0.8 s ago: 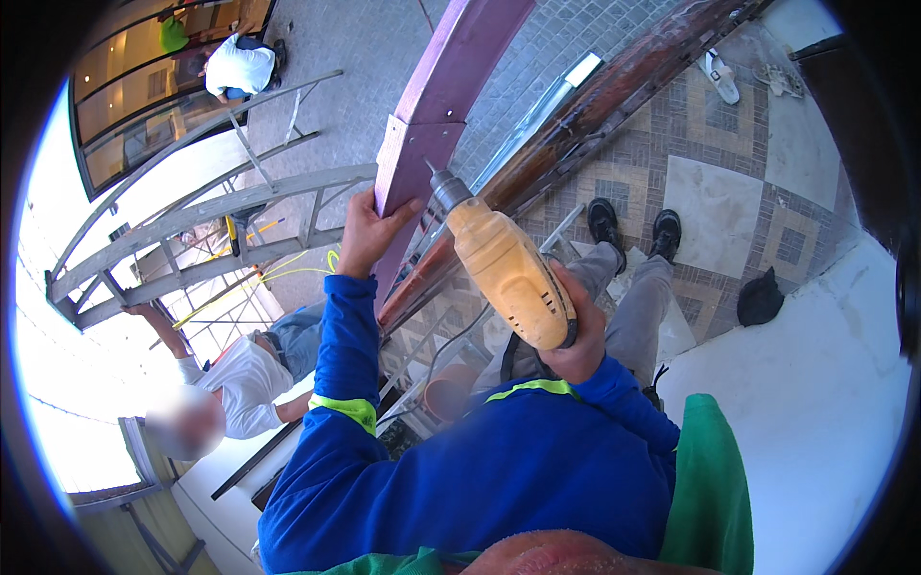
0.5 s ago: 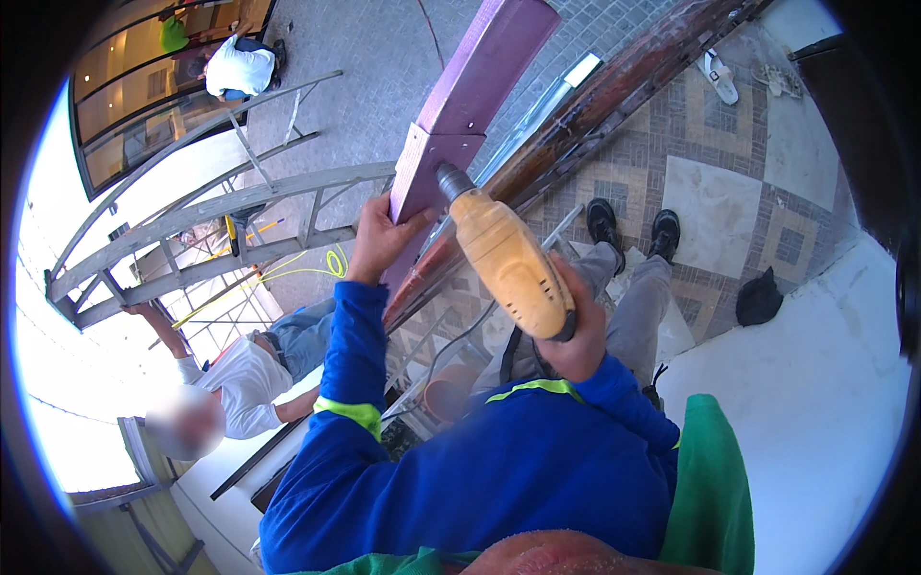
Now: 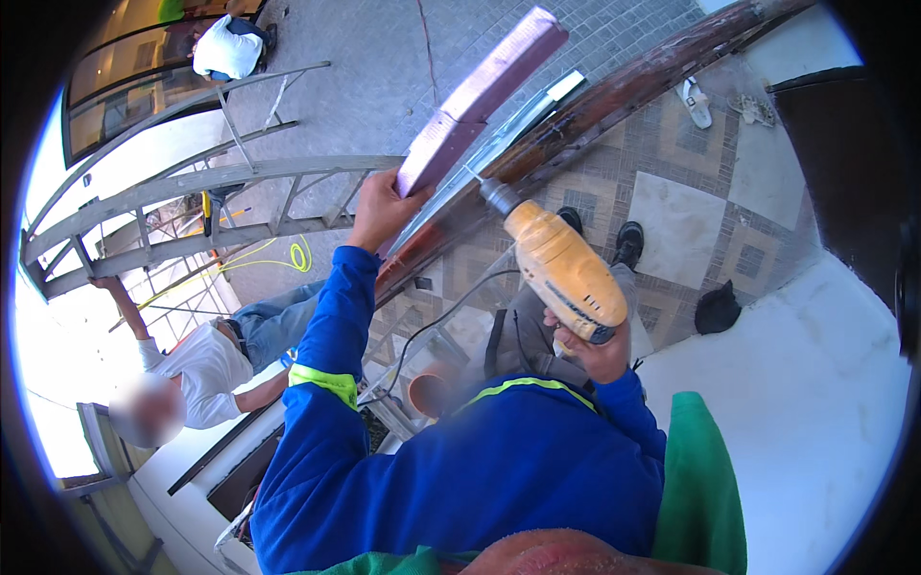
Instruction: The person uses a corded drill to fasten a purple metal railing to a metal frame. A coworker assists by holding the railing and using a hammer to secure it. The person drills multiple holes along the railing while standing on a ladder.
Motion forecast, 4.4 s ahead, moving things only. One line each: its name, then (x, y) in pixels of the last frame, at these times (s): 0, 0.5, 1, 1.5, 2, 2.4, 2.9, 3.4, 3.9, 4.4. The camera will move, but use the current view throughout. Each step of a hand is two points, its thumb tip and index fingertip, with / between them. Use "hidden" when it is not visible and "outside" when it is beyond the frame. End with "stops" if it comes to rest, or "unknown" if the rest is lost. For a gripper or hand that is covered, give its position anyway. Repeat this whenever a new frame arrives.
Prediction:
yellow corded drill: (563, 267) (742, 312) (759, 298) (732, 337) (781, 347) (786, 238) (765, 221) (760, 211) (745, 195) (698, 168)
purple metal railing: (427, 158) (434, 229) (436, 219) (417, 238) stops
black power cord: (458, 305) (458, 305) (458, 305) (490, 355) (556, 324) (539, 226) (587, 256) (597, 255) (526, 283) (425, 360)
left hand: (431, 190)/(420, 182) (475, 206)/(464, 182) (474, 222)/(455, 182) (484, 320)/(463, 284) (606, 285)/(606, 266) (567, 208)/(560, 216) (610, 258)/(602, 249) (616, 256)/(607, 241) (551, 263)/(531, 243) (409, 364)/(396, 352)
right hand: (557, 336)/(576, 286) (722, 384)/(732, 336) (781, 350)/(792, 277) (800, 351)/(739, 313) (880, 340)/(780, 286) (831, 201)/(753, 209) (808, 208)/(752, 199) (792, 194)/(742, 190) (790, 204)/(728, 179) (715, 188)/(647, 152)

